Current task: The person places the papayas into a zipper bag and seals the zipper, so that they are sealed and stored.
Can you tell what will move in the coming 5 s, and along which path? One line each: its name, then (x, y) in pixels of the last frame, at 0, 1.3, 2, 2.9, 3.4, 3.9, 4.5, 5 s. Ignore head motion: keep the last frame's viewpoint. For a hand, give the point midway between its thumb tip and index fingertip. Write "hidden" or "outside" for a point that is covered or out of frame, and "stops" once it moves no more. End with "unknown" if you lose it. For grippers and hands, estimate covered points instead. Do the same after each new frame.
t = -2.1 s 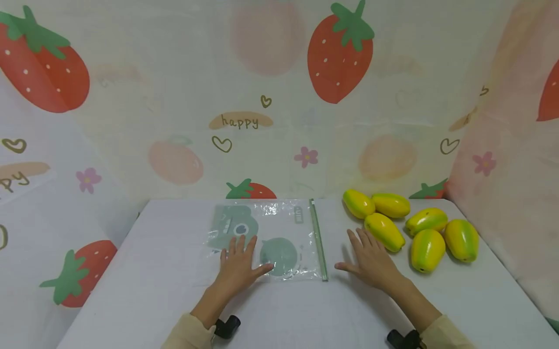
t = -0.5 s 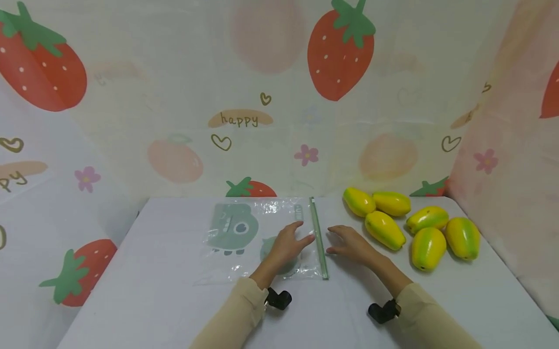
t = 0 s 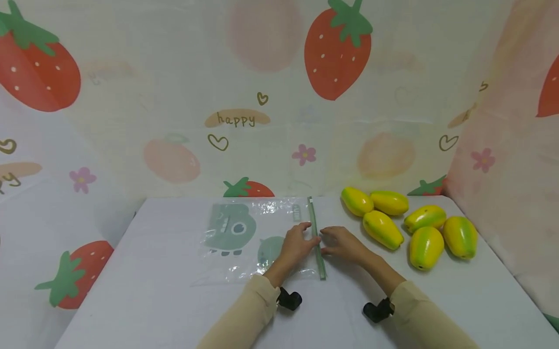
left hand: (310, 227) (305, 230) (305, 233) (301, 235) (295, 239) stops

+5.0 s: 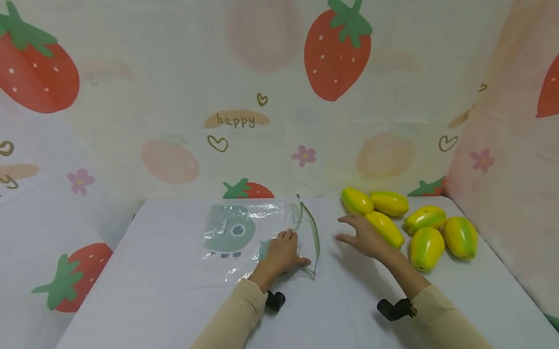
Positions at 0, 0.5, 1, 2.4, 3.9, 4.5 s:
yellow-green papaya: (385, 229) (385, 229) (381, 230) (378, 228) (359, 228) (339, 228)
right hand: (330, 225) (353, 217) (363, 217) (363, 221) (349, 216) (330, 214)

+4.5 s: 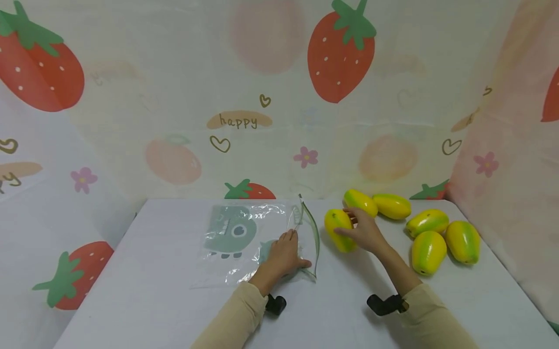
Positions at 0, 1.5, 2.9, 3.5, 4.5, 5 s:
yellow-green papaya: (341, 230) (315, 230) stops
left hand: (298, 242) (299, 242) (294, 235) (296, 238) (293, 227) (296, 228)
right hand: (332, 216) (311, 215) stops

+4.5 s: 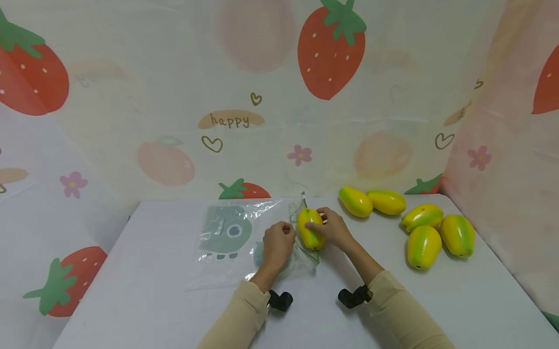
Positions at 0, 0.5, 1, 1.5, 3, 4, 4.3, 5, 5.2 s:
yellow-green papaya: (310, 229) (311, 229) (311, 228) (312, 229) (298, 215) (280, 217) stops
right hand: (307, 214) (308, 215) (307, 214) (308, 215) (299, 210) (292, 214) (296, 212) (319, 195) (329, 191)

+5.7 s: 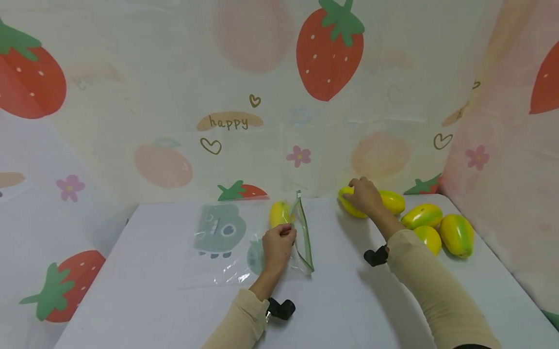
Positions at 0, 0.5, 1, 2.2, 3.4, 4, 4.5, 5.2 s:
yellow-green papaya: (354, 203) (354, 203) (354, 201) (351, 206) (336, 216) (320, 220) (308, 224) (300, 225)
right hand: (339, 190) (342, 195) (346, 196) (345, 201) (331, 209) (316, 213) (303, 216) (300, 218)

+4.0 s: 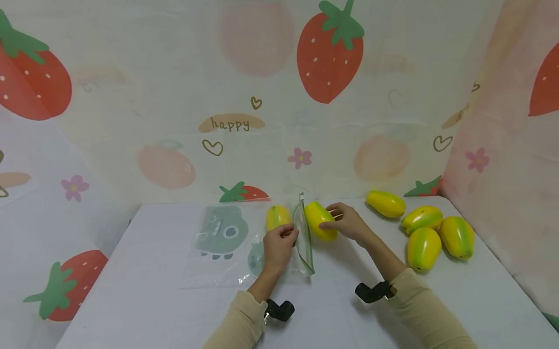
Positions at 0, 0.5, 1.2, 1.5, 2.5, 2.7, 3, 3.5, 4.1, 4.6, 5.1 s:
yellow-green papaya: (321, 221) (308, 224) (301, 226) (298, 224) (281, 218) stops
right hand: (317, 214) (304, 217) (301, 219) (300, 217) (294, 222) (296, 220) (307, 216) (323, 209) (338, 199) (349, 193) (360, 187)

